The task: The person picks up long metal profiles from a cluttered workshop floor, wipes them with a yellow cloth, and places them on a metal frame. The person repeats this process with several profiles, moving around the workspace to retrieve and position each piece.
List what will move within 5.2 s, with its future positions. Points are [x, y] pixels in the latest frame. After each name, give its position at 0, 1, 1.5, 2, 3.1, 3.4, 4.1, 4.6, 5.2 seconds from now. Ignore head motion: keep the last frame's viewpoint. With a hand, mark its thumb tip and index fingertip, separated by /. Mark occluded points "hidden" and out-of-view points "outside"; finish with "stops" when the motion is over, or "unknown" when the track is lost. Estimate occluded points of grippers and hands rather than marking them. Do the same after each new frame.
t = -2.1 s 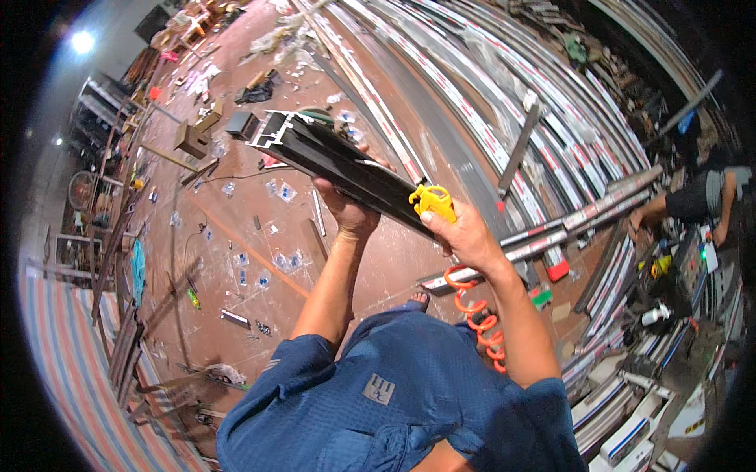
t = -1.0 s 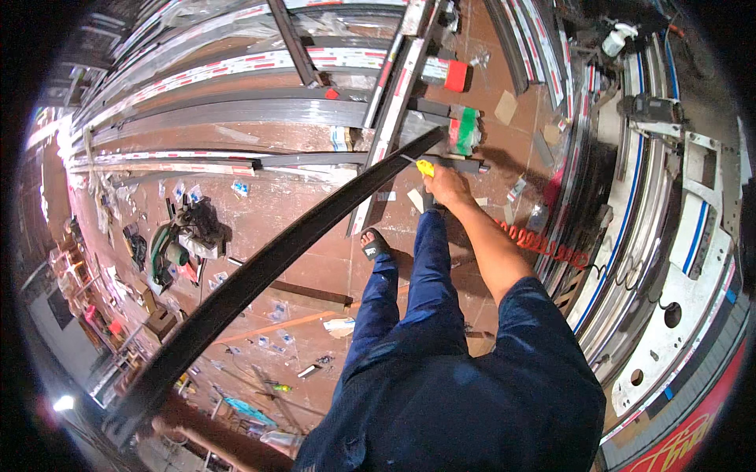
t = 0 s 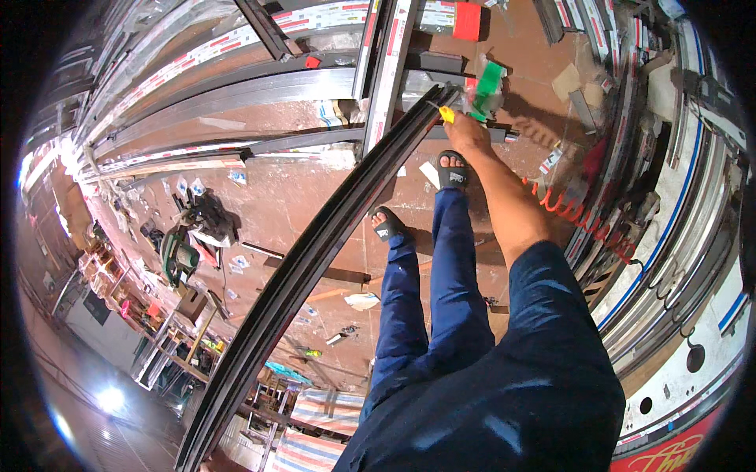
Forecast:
long dark grey metal profile: [301, 265] [234, 382] [226, 399] [220, 412] [236, 401] [234, 409] [172, 413] [170, 419] [199, 397]
yellow air blow gun with orange coiled hose: [448, 114] [272, 355] [249, 385] [226, 416] [377, 313] [448, 330] [203, 439] [175, 451] [293, 345]
left hand: [160, 431]/[155, 405] [218, 427]/[209, 402] [221, 416]/[213, 393] [218, 424]/[210, 402] [222, 415]/[215, 399] [229, 434]/[210, 410] [173, 420]/[170, 405] [174, 427]/[156, 410] [191, 436]/[169, 412]
right hand: [446, 122]/[454, 119] [278, 367]/[283, 350] [254, 394]/[256, 381] [232, 424]/[228, 409] [376, 325]/[388, 307] [441, 342]/[454, 327] [211, 440]/[195, 436] [183, 455]/[171, 445] [294, 360]/[301, 336]

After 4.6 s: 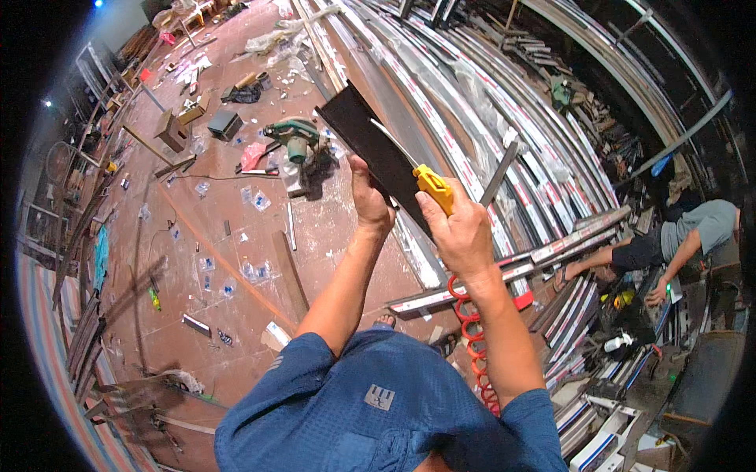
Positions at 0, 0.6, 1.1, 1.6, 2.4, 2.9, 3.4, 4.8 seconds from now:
long dark grey metal profile: [396, 175] [407, 226] [418, 263] [383, 294] [373, 292] [371, 265] [350, 259] [524, 314]
yellow air blow gun with orange coiled hose: [433, 189] [473, 302] [483, 321] [492, 320] [471, 316] [400, 296] [381, 297] outside
left hand: [349, 159]/[376, 143] [299, 175]/[331, 147] [309, 168]/[315, 160] [281, 207]/[246, 189] [244, 220]/[252, 230] [262, 239]/[283, 222] [281, 252]/[286, 235] [532, 276]/[524, 247]
right hand: [421, 197]/[435, 186] [464, 308]/[470, 306] [473, 326]/[478, 326] [482, 326]/[483, 329] [464, 323]/[464, 325] [392, 309]/[399, 302] [377, 310]/[382, 300] outside

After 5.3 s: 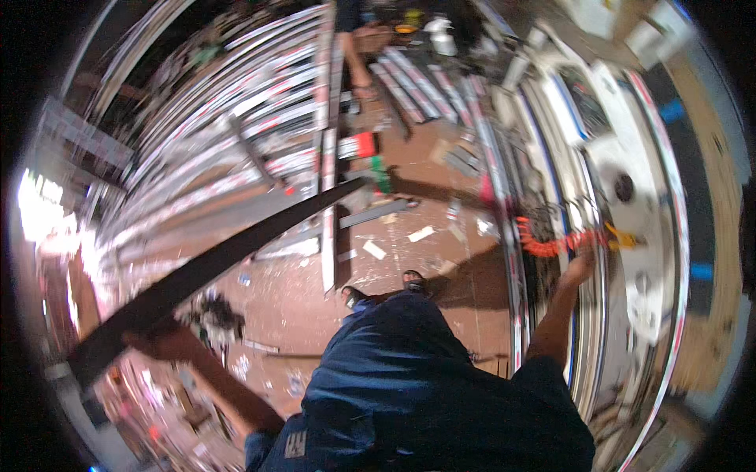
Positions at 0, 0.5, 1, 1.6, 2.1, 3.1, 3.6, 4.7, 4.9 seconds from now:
long dark grey metal profile: [219, 260] [284, 367] [275, 348] [254, 356] [265, 333] [270, 308] [255, 344] [254, 356] [249, 357]
right hand: [568, 242]/[570, 241] [336, 221]/[324, 237] [298, 267]/[291, 262] [259, 276]/[263, 252] [270, 246]/[270, 240] [288, 220]/[261, 225] [301, 211]/[271, 226] [300, 205]/[292, 215] [286, 211]/[294, 217]

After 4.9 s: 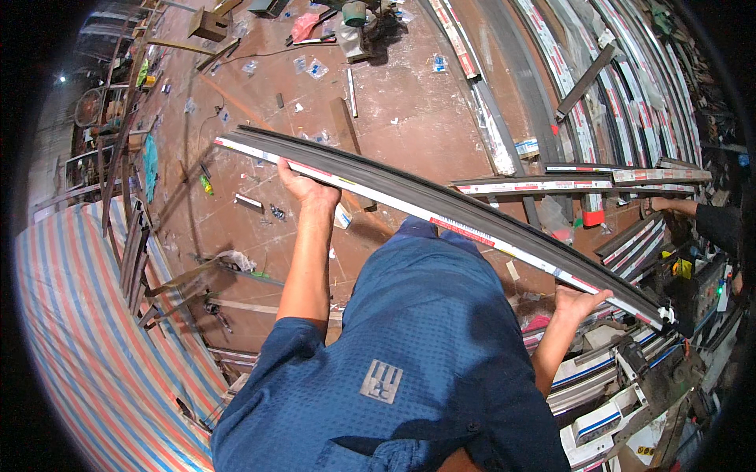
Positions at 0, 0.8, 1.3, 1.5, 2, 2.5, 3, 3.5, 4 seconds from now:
long dark grey metal profile: [439, 209] [421, 167] [430, 171] [414, 158] [422, 113] [425, 40] outside [320, 25] [299, 90]
left hand: [273, 159]/[304, 139] [321, 130]/[366, 120] [322, 129]/[371, 119] [323, 141]/[395, 116] [380, 121]/[453, 117] [448, 146]/[524, 152] [475, 182]/[539, 179] [410, 146]/[498, 155] [191, 117]/[260, 33]
right hand: [616, 290]/[597, 263] [577, 253]/[554, 259] [518, 254]/[518, 221] [502, 255]/[495, 231] [474, 240]/[469, 181] [377, 85]/outside unknown

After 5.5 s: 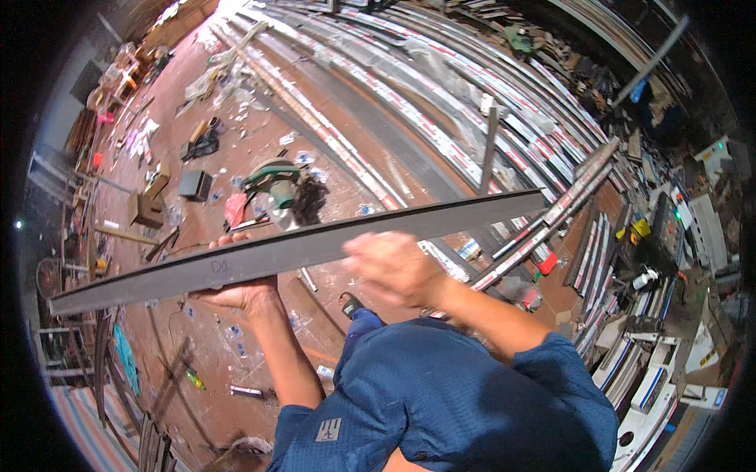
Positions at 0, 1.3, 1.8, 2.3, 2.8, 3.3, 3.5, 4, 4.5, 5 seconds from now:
long dark grey metal profile: [289, 250] [205, 237] [185, 302] [126, 257] [103, 214] [94, 208] [93, 212] [91, 205] [103, 145] [114, 120]
left hand: [190, 291]/[214, 246] [166, 239]/[181, 190] [153, 310]/[156, 266] [105, 288]/[112, 262] [96, 236]/[105, 212] [92, 222]/[97, 202] [90, 226]/[95, 206] [86, 218]/[94, 199] [98, 156]/[108, 141] [104, 130]/[115, 118]
right hand: [373, 282]/[354, 259] [395, 151]/[405, 127] [320, 163]/[319, 138] [211, 189]/[199, 180] [128, 200]/[114, 200] [105, 207]/[98, 202] [107, 207]/[101, 202] [121, 162]/[121, 161] [121, 137]/[113, 136] [124, 120]/[121, 116]

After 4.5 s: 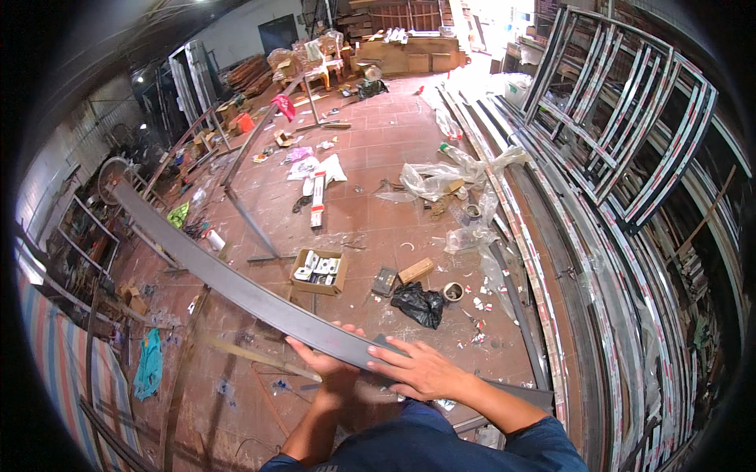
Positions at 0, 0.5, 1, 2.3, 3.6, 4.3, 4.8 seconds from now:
long dark grey metal profile: [317, 334] [359, 255] [350, 146] [327, 95] [299, 80] [285, 94] [275, 119]
left hand: [286, 342]/[334, 326] [313, 240]/[357, 239] [353, 179]/[382, 175] [329, 109]/[344, 102] [279, 80]/[288, 75] [284, 88]/[278, 92] [284, 106]/[266, 120]
right hand: [397, 387]/[372, 362] [408, 323]/[397, 287] [316, 145]/[317, 110] [324, 98]/[319, 86] [368, 82]/[364, 76] [366, 117]/[367, 118] [335, 126]/[337, 127]

